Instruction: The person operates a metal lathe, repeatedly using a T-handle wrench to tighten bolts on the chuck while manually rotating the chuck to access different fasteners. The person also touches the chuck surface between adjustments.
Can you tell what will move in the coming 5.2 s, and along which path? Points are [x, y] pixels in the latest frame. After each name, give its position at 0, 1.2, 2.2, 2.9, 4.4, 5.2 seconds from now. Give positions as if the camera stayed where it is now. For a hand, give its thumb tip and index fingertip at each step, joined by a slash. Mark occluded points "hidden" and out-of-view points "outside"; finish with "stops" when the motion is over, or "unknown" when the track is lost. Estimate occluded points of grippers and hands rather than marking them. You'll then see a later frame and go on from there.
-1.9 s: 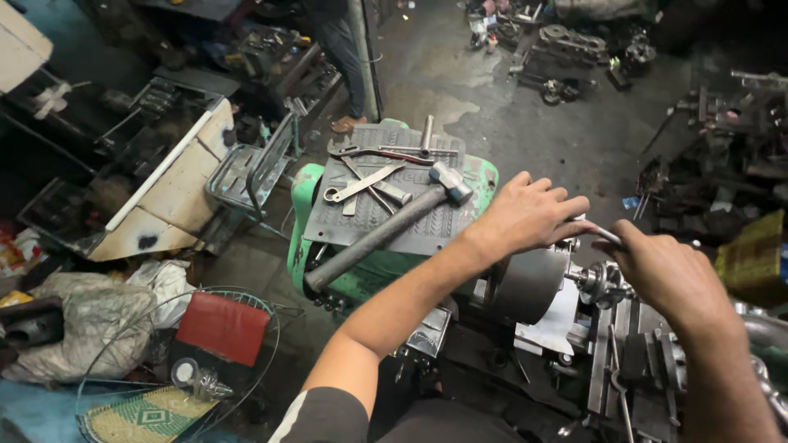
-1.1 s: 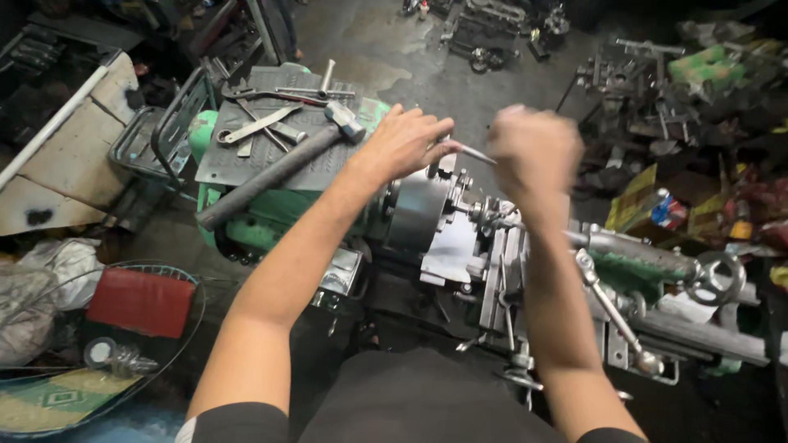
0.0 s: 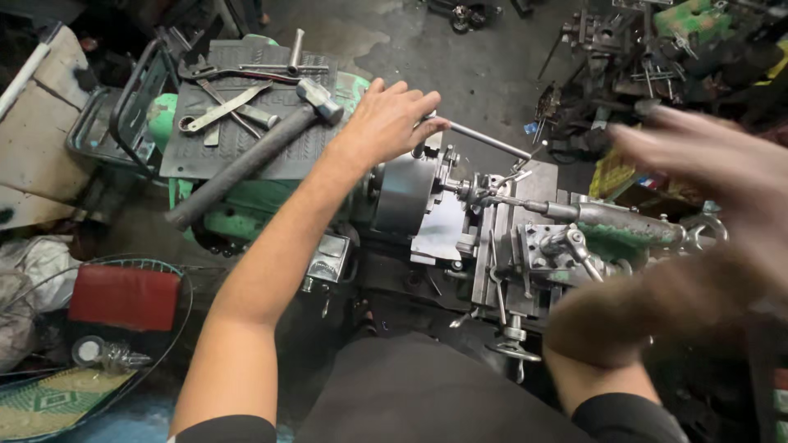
steel T-handle chuck wrench: [474, 135] [452, 121] [427, 251] [411, 233] [391, 241] [382, 295]
round steel lathe chuck: [406, 192] [406, 192] [406, 192] [421, 171] [408, 167] [408, 167]
left hand: [445, 126]/[426, 109] [453, 122]/[431, 105] [387, 224]/[361, 193] [399, 221]/[393, 216] [339, 211]/[357, 212] [336, 302]/[333, 302]
right hand: [598, 67]/[581, 76] [478, 113]/[474, 145] [447, 280]/[430, 252] [428, 268]/[406, 236] [402, 276]/[394, 239] [414, 346]/[386, 311]

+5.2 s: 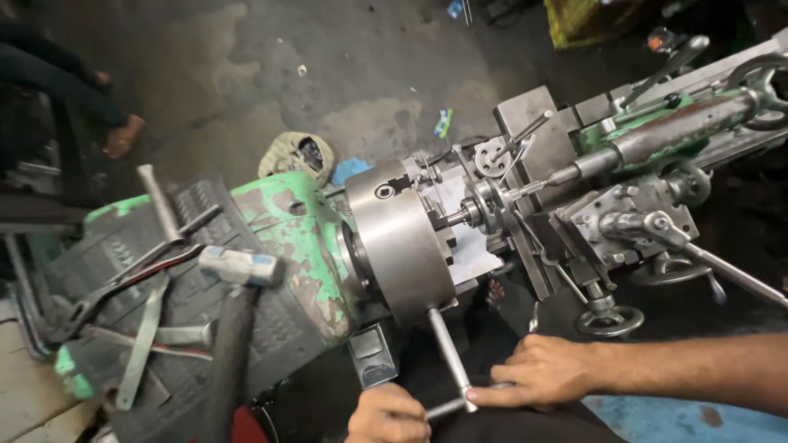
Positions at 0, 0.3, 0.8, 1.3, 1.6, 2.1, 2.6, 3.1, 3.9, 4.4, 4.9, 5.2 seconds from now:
steel T-handle chuck wrench: [457, 374] [464, 383] [464, 380] [513, 393] hidden hidden hidden hidden outside outside outside outside
round steel lathe chuck: [400, 240] [400, 240] [400, 240] [400, 240] [400, 240] [400, 240] [400, 240] [400, 240] [400, 240] [387, 236] stops
left hand: [421, 430]/[416, 425] outside/[425, 442] [438, 441]/[421, 436] [368, 352]/[373, 350] [384, 352]/[347, 348] [388, 356]/[338, 346] [391, 355]/[341, 346] [390, 349]/[343, 343] [414, 340]/[390, 328] [468, 323]/[452, 311] stops
right hand: [519, 397]/[474, 394] [520, 408]/[482, 420] [517, 399]/[478, 407] [532, 429]/[537, 415] outside outside outside outside outside outside outside outside

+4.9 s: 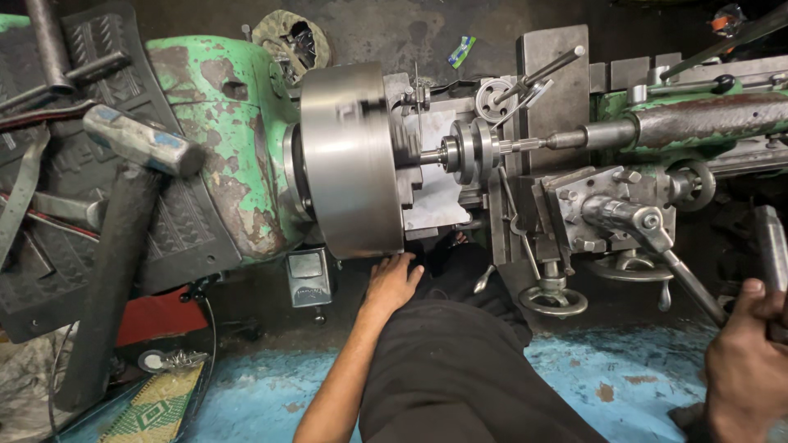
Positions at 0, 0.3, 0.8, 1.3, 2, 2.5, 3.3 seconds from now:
steel T-handle chuck wrench: [773, 258] [771, 258] [760, 260] [757, 264] [784, 286] [415, 273] [356, 225]
round steel lathe chuck: [353, 160] [352, 160] [354, 160] [353, 160] [361, 152] [372, 134] [357, 159]
left hand: [422, 267]/[412, 252] [423, 265]/[413, 251] [422, 264]/[412, 252] [366, 247]/[360, 236] [353, 238]/[351, 211] [364, 219]/[351, 201] [308, 235]/[313, 198]
right hand: [746, 311]/[739, 328] [750, 300]/[745, 318] [742, 299]/[735, 316] [740, 308]/[737, 319] [730, 303]/[738, 313] [436, 310]/[410, 286] [378, 241]/[361, 219]

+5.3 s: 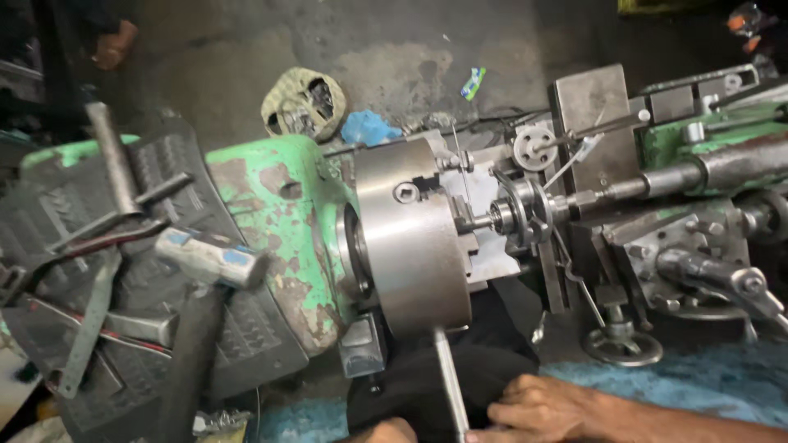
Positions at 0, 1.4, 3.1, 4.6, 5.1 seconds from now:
steel T-handle chuck wrench: [453, 394] [457, 340] [436, 413] hidden hidden
round steel lathe chuck: [412, 240] [416, 200] [403, 232] stops
right hand: [506, 431]/[473, 434] [463, 370]/[462, 357] outside outside outside

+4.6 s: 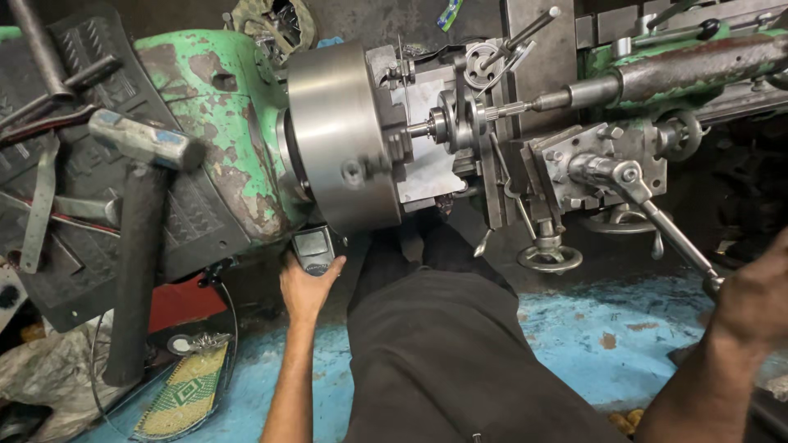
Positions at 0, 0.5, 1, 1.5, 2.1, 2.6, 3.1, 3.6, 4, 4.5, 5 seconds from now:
steel T-handle chuck wrench: hidden hidden hidden hidden hidden hidden hidden hidden [784, 187] [785, 177] [785, 167]
left hand: [342, 259]/[296, 249] [342, 254]/[300, 243] [341, 254]/[296, 239] [341, 253]/[298, 241] [355, 220]/[308, 198] [313, 163]/[280, 120] [295, 108]/[252, 74] [302, 136]/[265, 113] [327, 215]/[323, 205] [327, 188]/[307, 162] [296, 50]/[292, 34]
right hand: [787, 264]/[779, 248] [783, 248]/[769, 247] outside/[770, 244] [779, 245]/[772, 242] [769, 243]/[762, 242] [782, 239]/[769, 238] [777, 232]/outside [778, 237]/[772, 240] [765, 248]/[763, 243] [783, 246]/[785, 252] [769, 225]/[764, 221]

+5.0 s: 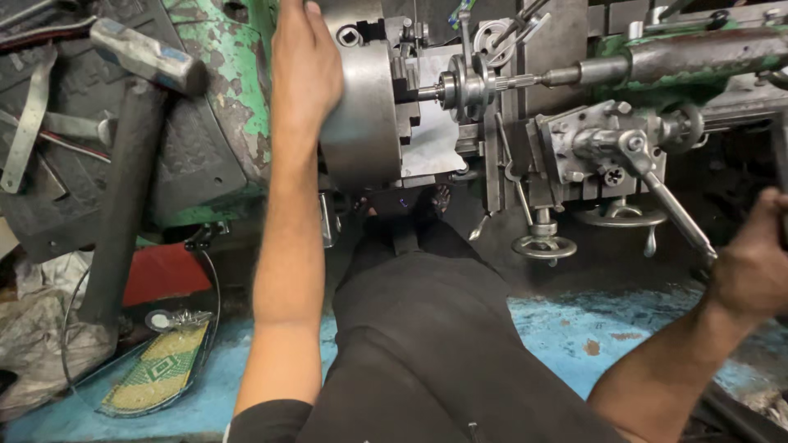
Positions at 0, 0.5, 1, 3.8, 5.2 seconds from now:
steel T-handle chuck wrench: [781, 166] [766, 170] [608, 142] hidden [392, 231]
round steel lathe chuck: [362, 105] [356, 96] [365, 86] [358, 106] [358, 106]
left hand: [310, 1]/outside outside outside unknown
right hand: [762, 224]/[757, 219] [744, 206]/[755, 205] [574, 154]/[621, 135] [537, 208]/[529, 201] [546, 240]/[506, 208]

